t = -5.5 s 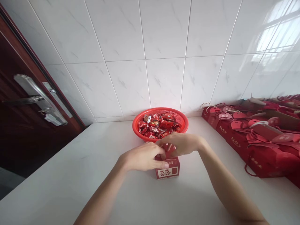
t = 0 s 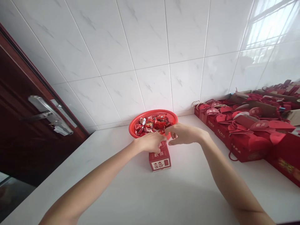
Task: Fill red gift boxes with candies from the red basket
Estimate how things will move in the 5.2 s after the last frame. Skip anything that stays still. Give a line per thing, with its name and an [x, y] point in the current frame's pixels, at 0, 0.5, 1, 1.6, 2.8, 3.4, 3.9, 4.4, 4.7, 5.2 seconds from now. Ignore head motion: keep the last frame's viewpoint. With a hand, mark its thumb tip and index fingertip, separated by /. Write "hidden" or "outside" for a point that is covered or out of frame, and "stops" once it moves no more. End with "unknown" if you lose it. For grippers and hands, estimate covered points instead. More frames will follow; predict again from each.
small red gift box with Chinese characters: [159, 157] [159, 160] [176, 157] [201, 161] [292, 171] hidden hidden hidden hidden hidden
red and cream gift box with standing bride and groom: hidden hidden hidden hidden [102, 161] [102, 161] [102, 161] [102, 161] [102, 161] [134, 166]
left hand: [156, 150]/[159, 148] [159, 155]/[164, 146] [175, 147]/[176, 132] [200, 177]/[187, 142] [193, 177]/[197, 162] [194, 180]/[200, 167] [195, 183]/[202, 170] [126, 131]/[130, 128] [100, 140]/[99, 147] [126, 151]/[122, 158]
right hand: [170, 143]/[169, 141] [165, 173]/[161, 141] [177, 164]/[172, 141] [207, 171]/[211, 146] [280, 167]/outside unknown

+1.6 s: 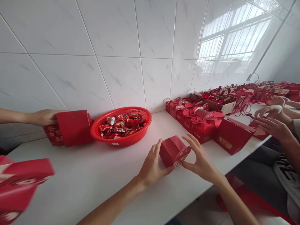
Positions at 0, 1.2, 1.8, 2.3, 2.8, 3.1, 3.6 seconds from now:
small red gift box with Chinese characters: [174, 152] [226, 144] hidden hidden hidden hidden hidden
red and cream gift box with standing bride and groom: hidden [39, 187] [39, 187] [39, 187] [39, 187] [39, 187] [100, 177]
left hand: [174, 166]/[161, 137] [168, 168]/[170, 154] [169, 171]/[173, 157] [170, 173]/[175, 159] [86, 134]/[92, 131] [32, 156]/[31, 167] [87, 161]/[81, 173]
right hand: [179, 159]/[181, 136] [221, 143]/[248, 133] unknown

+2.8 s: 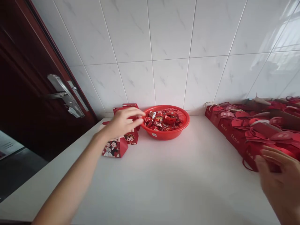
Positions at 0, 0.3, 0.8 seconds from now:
red and cream gift box with standing bride and groom: [114, 147] [114, 147] [145, 155]
left hand: [142, 120]/[144, 118] [113, 125]/[111, 132] [140, 140]/[136, 146]
right hand: [248, 155]/[249, 146] [190, 152]/[186, 151] [174, 158]/[172, 150]

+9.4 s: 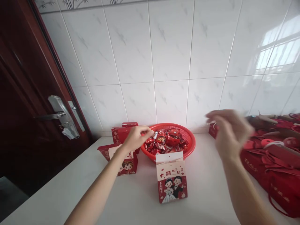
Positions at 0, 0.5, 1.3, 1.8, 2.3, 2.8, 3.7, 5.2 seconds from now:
handful of red wrapped candies: hidden hidden [167, 136] [172, 133] [176, 135] [177, 136] hidden [176, 134]
left hand: [152, 131]/[151, 136] [151, 143]/[153, 139] [168, 133]/[170, 138] [173, 137]/[170, 133] [154, 145]/[152, 144] [153, 150]/[153, 146] [162, 134]/[161, 130] [167, 134]/[166, 129]
right hand: [209, 115]/[202, 114] [172, 138]/[170, 139] [171, 135]/[168, 135] [173, 133]/[175, 136] [177, 131]/[179, 134] [178, 128]/[175, 131] unknown

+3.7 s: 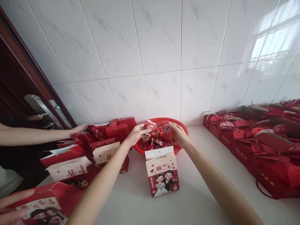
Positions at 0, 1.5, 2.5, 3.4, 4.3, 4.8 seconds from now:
left hand: [153, 130]/[152, 125] [159, 130]/[158, 124] [155, 128]/[156, 127] [143, 141]/[146, 141] [147, 136]/[149, 134] [147, 133]/[149, 132]

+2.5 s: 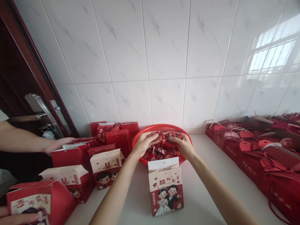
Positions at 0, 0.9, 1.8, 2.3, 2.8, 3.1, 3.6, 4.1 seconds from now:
left hand: [159, 135]/[160, 134] [145, 149]/[148, 149] [149, 143]/[151, 141] [150, 140]/[151, 138] [143, 140]/[147, 143] [144, 141]/[148, 138] [145, 145]/[151, 144] [150, 147]/[153, 145]

